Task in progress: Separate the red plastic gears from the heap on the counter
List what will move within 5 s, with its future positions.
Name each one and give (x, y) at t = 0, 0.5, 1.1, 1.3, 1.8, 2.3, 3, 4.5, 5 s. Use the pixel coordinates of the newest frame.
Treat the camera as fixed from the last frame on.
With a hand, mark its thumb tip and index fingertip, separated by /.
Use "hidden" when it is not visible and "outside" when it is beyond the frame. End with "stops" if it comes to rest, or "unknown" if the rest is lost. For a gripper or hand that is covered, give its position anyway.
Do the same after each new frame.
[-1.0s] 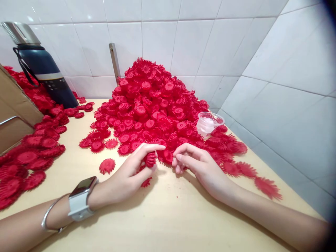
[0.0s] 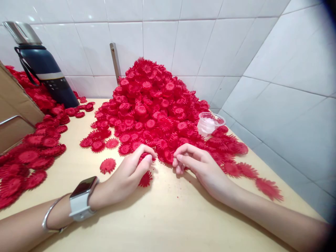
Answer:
stack of red plastic gears: (145, 158) (144, 159) (156, 171) (157, 173) (162, 166) (166, 169) (165, 171) (150, 168) (150, 174)
red plastic gear: (145, 178) (145, 178) (154, 189) stops
red plastic gear: hidden hidden hidden hidden hidden hidden hidden (169, 166) (165, 176)
left hand: (151, 156)/(155, 164) (152, 153)/(155, 169) (167, 183)/(169, 176) (166, 183)/(168, 180) (162, 171)/(168, 162) (166, 178)/(175, 165) (168, 184)/(167, 165) (163, 174)/(165, 175) (163, 179)/(166, 183)
right hand: (175, 155)/(178, 160) (175, 156)/(178, 160) (173, 166)/(172, 170) (166, 177)/(164, 178) (169, 168)/(173, 173) (167, 172)/(169, 178) (167, 176)/(167, 175) (171, 175)/(177, 181) (167, 178)/(165, 183)

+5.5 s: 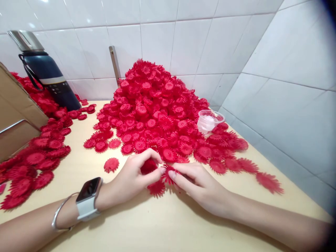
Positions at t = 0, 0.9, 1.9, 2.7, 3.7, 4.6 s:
stack of red plastic gears: (149, 167) (152, 173) (143, 161) (162, 165) (166, 174) (147, 161)
red plastic gear: (168, 175) (170, 178) (181, 165) hidden hidden hidden
left hand: (164, 169)/(164, 170) (165, 177)/(167, 182) (153, 163)/(155, 166) (164, 175)/(174, 158) (169, 188)/(183, 166) (148, 165)/(154, 168)
right hand: (169, 173)/(181, 191) (171, 176)/(183, 192) (184, 167)/(189, 183) (170, 171)/(172, 175) (169, 172)/(175, 178) (177, 176)/(182, 174)

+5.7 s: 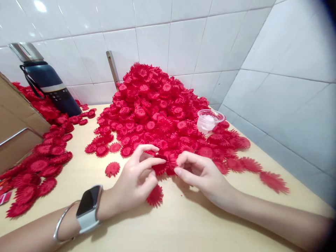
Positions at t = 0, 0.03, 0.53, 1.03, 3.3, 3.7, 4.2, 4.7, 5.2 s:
stack of red plastic gears: (158, 167) (159, 168) (159, 171) (156, 170) (151, 158) (155, 166) (157, 168) (158, 168) (148, 161)
red plastic gear: (171, 165) (171, 167) (170, 176) (173, 176) hidden hidden hidden hidden hidden
left hand: (155, 171)/(168, 166) (158, 175)/(169, 169) (161, 176)/(167, 178) (164, 174)/(167, 170) (155, 166)/(155, 145) (159, 177)/(162, 155) (161, 177)/(163, 156) (161, 176)/(165, 158) (151, 163)/(157, 153)
right hand: (174, 170)/(181, 174) (174, 171)/(180, 175) (171, 177)/(179, 180) (171, 172)/(188, 186) outside (156, 173)/(163, 176) (158, 174)/(163, 176) (168, 177)/(168, 178) (177, 162)/(180, 164)

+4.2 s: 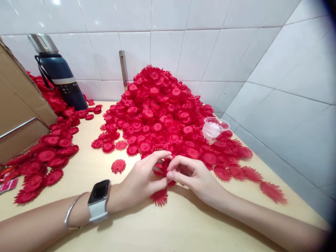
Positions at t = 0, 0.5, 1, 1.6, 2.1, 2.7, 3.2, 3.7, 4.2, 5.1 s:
stack of red plastic gears: (165, 168) (166, 168) (156, 161) (166, 167) (169, 169) (170, 173) (170, 171) stops
left hand: (168, 177)/(171, 157) (168, 176)/(173, 159) (158, 163)/(166, 154) (170, 174)/(176, 159) (175, 180)/(176, 164) (175, 186)/(178, 169) (177, 186)/(176, 168) (174, 181)/(175, 165) (173, 178)/(174, 165) (176, 179)/(177, 166)
right hand: (166, 174)/(170, 177) (174, 177)/(175, 178) (184, 164)/(187, 166) (172, 174)/(169, 170) (171, 173)/(173, 175) (172, 177)/(175, 176) (171, 174)/(174, 177) (173, 175)/(175, 176) (172, 173)/(174, 177) (175, 175)/(180, 176)

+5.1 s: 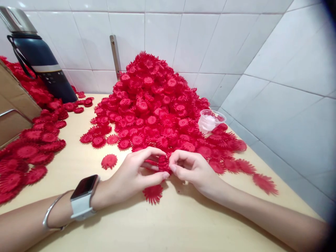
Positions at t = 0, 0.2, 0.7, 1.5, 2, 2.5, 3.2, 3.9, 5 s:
stack of red plastic gears: (163, 164) (158, 160) (147, 154) (163, 160) (163, 161) (164, 161) (163, 160) (166, 164) (155, 162)
left hand: (168, 174)/(170, 161) (161, 165)/(164, 155) (149, 154)/(155, 145) (166, 169)/(169, 151) (165, 168)/(170, 152) (164, 169)/(170, 153) (162, 166)/(170, 152) (169, 174)/(174, 156) (156, 164)/(166, 155)
right hand: (168, 170)/(174, 171) (172, 167)/(175, 167) (177, 152)/(181, 156) (167, 164)/(168, 168) (167, 166)/(167, 168) (167, 166)/(168, 169) (167, 165)/(167, 169) (167, 172)/(173, 175) (169, 171)/(173, 177)

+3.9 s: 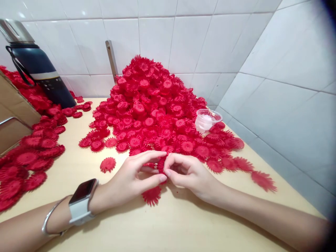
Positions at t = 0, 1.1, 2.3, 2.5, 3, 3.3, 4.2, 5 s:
stack of red plastic gears: (162, 165) (152, 164) (160, 159) (160, 155) (160, 157) (162, 159) (162, 165) (161, 161)
left hand: (165, 175)/(170, 157) (153, 166)/(162, 157) (162, 169)/(162, 153) (160, 163)/(159, 150) (159, 162)/(164, 149) (162, 166)/(164, 152) (164, 175)/(164, 159) (161, 166)/(167, 151)
right hand: (164, 173)/(169, 176) (166, 172)/(170, 178) (166, 164)/(162, 162) (171, 158)/(173, 158) (165, 167)/(166, 169) (165, 171)/(168, 168) (169, 169)/(171, 178) (164, 165)/(167, 170)

